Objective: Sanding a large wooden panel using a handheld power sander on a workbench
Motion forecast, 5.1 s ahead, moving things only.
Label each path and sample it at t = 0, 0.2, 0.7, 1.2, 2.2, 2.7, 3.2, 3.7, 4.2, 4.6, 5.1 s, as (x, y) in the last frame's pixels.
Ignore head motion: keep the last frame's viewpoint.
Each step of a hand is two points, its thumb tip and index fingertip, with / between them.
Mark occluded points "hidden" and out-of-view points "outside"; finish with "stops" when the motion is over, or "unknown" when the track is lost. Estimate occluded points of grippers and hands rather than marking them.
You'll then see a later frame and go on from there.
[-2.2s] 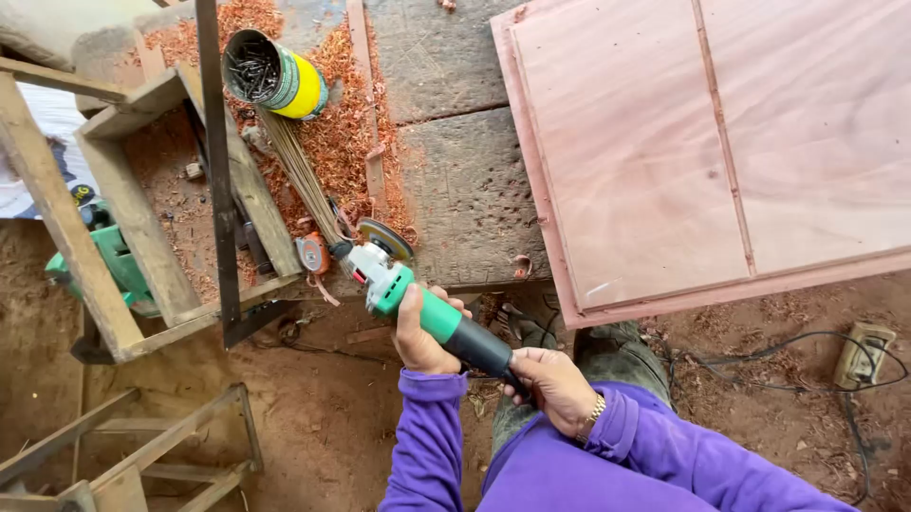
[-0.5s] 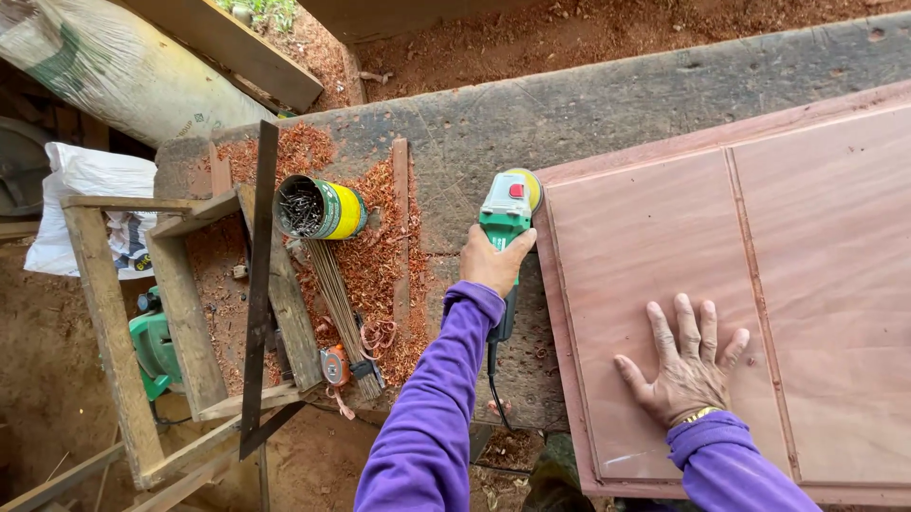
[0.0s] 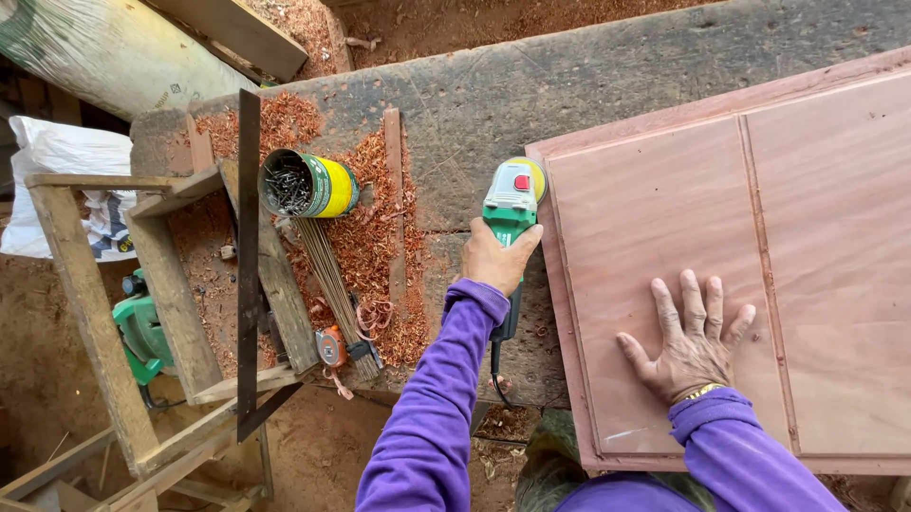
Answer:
green and grey power sander with yellow disc: (510, 218) (511, 233) (525, 261) (530, 295) (541, 365) (538, 404) (540, 437) (528, 463) (525, 495) (501, 510) (522, 489)
left hand: (538, 230)/(495, 231) (541, 242)/(495, 243) (554, 273)/(510, 275) (560, 309)/(513, 306) (570, 384)/(519, 373) (567, 423)/(519, 411) (567, 457)/(520, 442) (556, 483)/(510, 470) outside/(508, 499) outside/(487, 510) outside/(504, 491)
right hand: (622, 343)/(658, 284) (622, 344)/(657, 286) (630, 347)/(666, 290) (627, 352)/(664, 297) (625, 357)/(661, 299) (614, 350)/(649, 294) (610, 340)/(649, 288) (596, 336)/(635, 283) (586, 330)/(625, 282) stops

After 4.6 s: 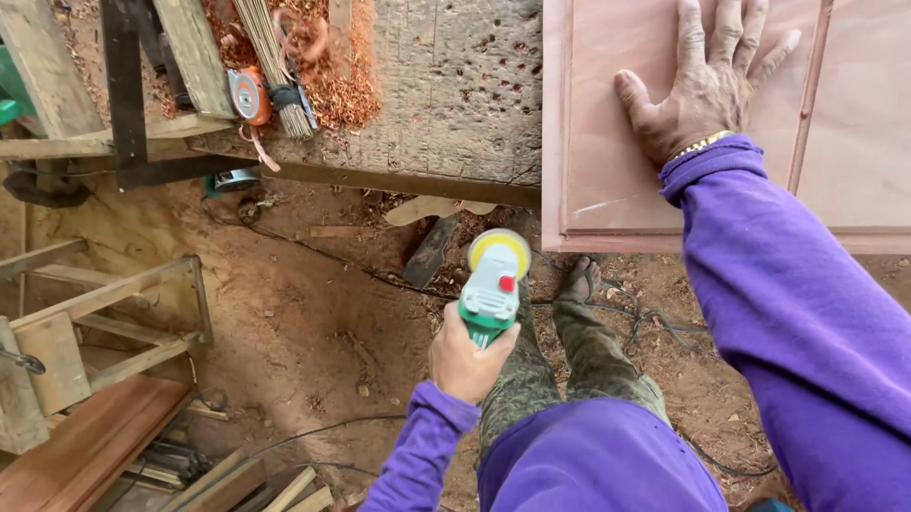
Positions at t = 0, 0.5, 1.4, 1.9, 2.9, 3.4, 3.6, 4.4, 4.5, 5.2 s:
green and grey power sander with yellow disc: (487, 311) (512, 288) (519, 250) (516, 221) (517, 118) (512, 37) (506, 3) outside outside outside
left hand: (517, 329)/(471, 314) (535, 315)/(490, 292) (541, 277)/(497, 253) (537, 247)/(493, 224) (537, 143)/(493, 129) (531, 63)/(484, 52) (527, 30)/(478, 20) outside outside outside
right hand: (620, 79)/outside (620, 76)/outside (630, 87)/outside (631, 91)/(696, 3) (633, 77)/outside (637, 75)/outside (634, 72)/outside (639, 65)/outside (641, 64)/outside (649, 50)/outside

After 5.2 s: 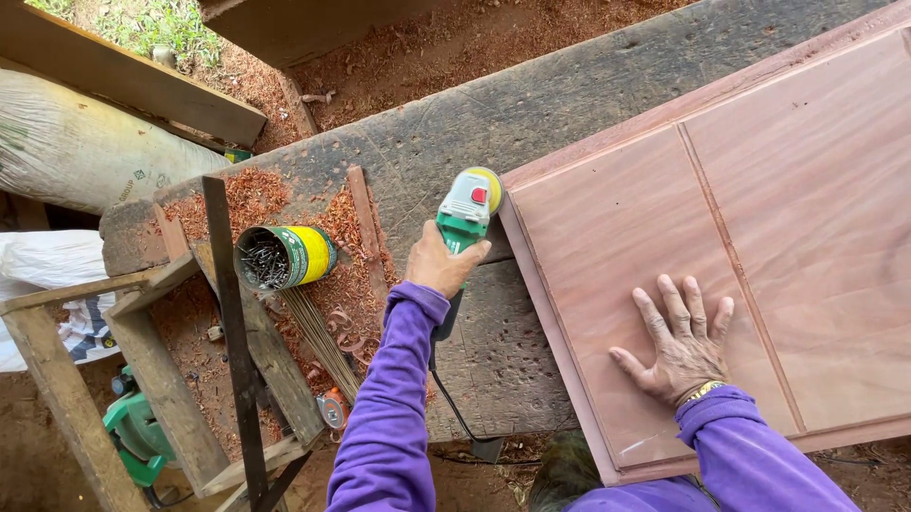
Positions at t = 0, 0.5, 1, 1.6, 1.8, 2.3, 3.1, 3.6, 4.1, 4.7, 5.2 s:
green and grey power sander with yellow disc: (461, 226) (467, 216) (477, 234) (496, 282) (506, 304) (510, 362) (537, 447) (552, 502) outside outside outside
left hand: (489, 246)/(448, 239) (494, 230)/(457, 230) (504, 250)/(465, 249) (524, 301)/(486, 298) (531, 325)/(492, 320) (534, 382)/(496, 374) (562, 470)/(524, 459) outside outside outside outside
right hand: (615, 358)/(637, 294) (626, 354)/(649, 289) (625, 357)/(647, 292) (635, 375)/(656, 309) (636, 383)/(659, 317) (618, 397)/(640, 331) (610, 405)/(635, 341) (603, 423)/(628, 364) (592, 423)/(617, 365) (567, 412)/(591, 354) (729, 485)/(735, 406)

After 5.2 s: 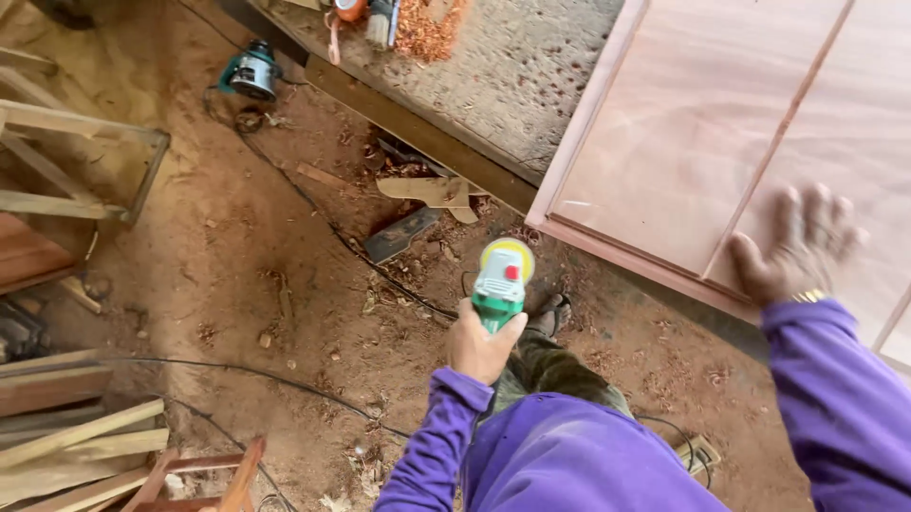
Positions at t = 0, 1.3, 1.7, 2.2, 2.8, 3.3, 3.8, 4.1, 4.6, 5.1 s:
green and grey power sander with yellow disc: (498, 297) (598, 285) (513, 264) (519, 241) (555, 232) (581, 255) (620, 273) (653, 286) (689, 303) (746, 327)
left hand: (523, 316)/(489, 314) (635, 306)/(579, 303) (545, 276)/(514, 277) (547, 256)/(506, 258) (563, 252)/(533, 246) (602, 272)/(561, 267) (643, 292)/(597, 285) (682, 306)/(630, 297) (720, 325)/(667, 316) (782, 355)/(729, 341)
right hand: (734, 241)/(786, 190) (825, 247)/(901, 181) (813, 211)/(894, 146) (720, 255)/(775, 208) (556, 232)/(534, 252) (585, 260)/(567, 269) (620, 280)/(607, 280) (648, 291)/(636, 287) (680, 311)/(673, 299) (719, 334)/(714, 318)

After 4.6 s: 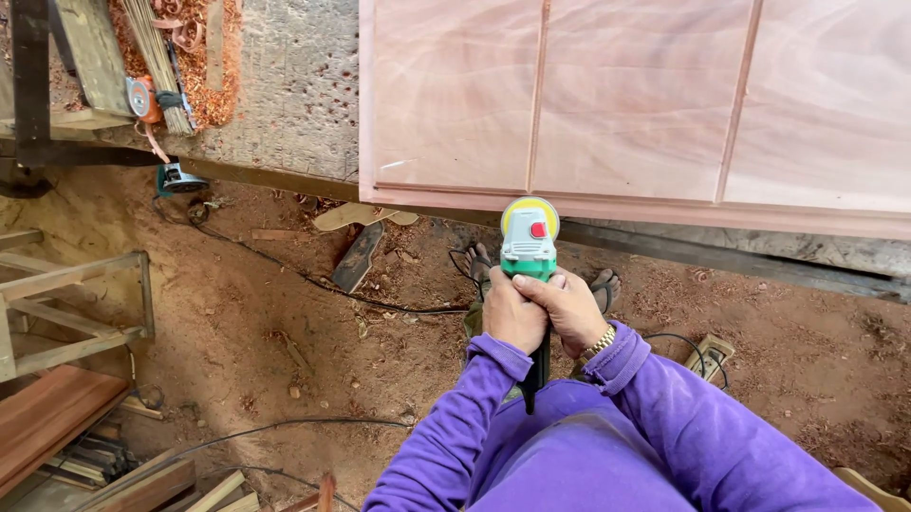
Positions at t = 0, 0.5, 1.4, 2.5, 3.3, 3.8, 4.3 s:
green and grey power sander with yellow disc: (528, 263) (582, 266) (722, 277) (397, 263) (451, 266) (505, 274) (562, 273)
left hand: (551, 273)/(518, 281) (603, 282)/(568, 284) (710, 313)/(688, 293) (411, 271)/(392, 275) (474, 276)/(448, 284) (539, 291)/(512, 294) (613, 308)/(582, 304)
right hand: (521, 273)/(522, 264) (567, 280)/(568, 266) (677, 282)/(676, 286) (399, 264)/(408, 259) (437, 279)/(446, 271) (481, 289)/(489, 279) (543, 289)/(547, 278)

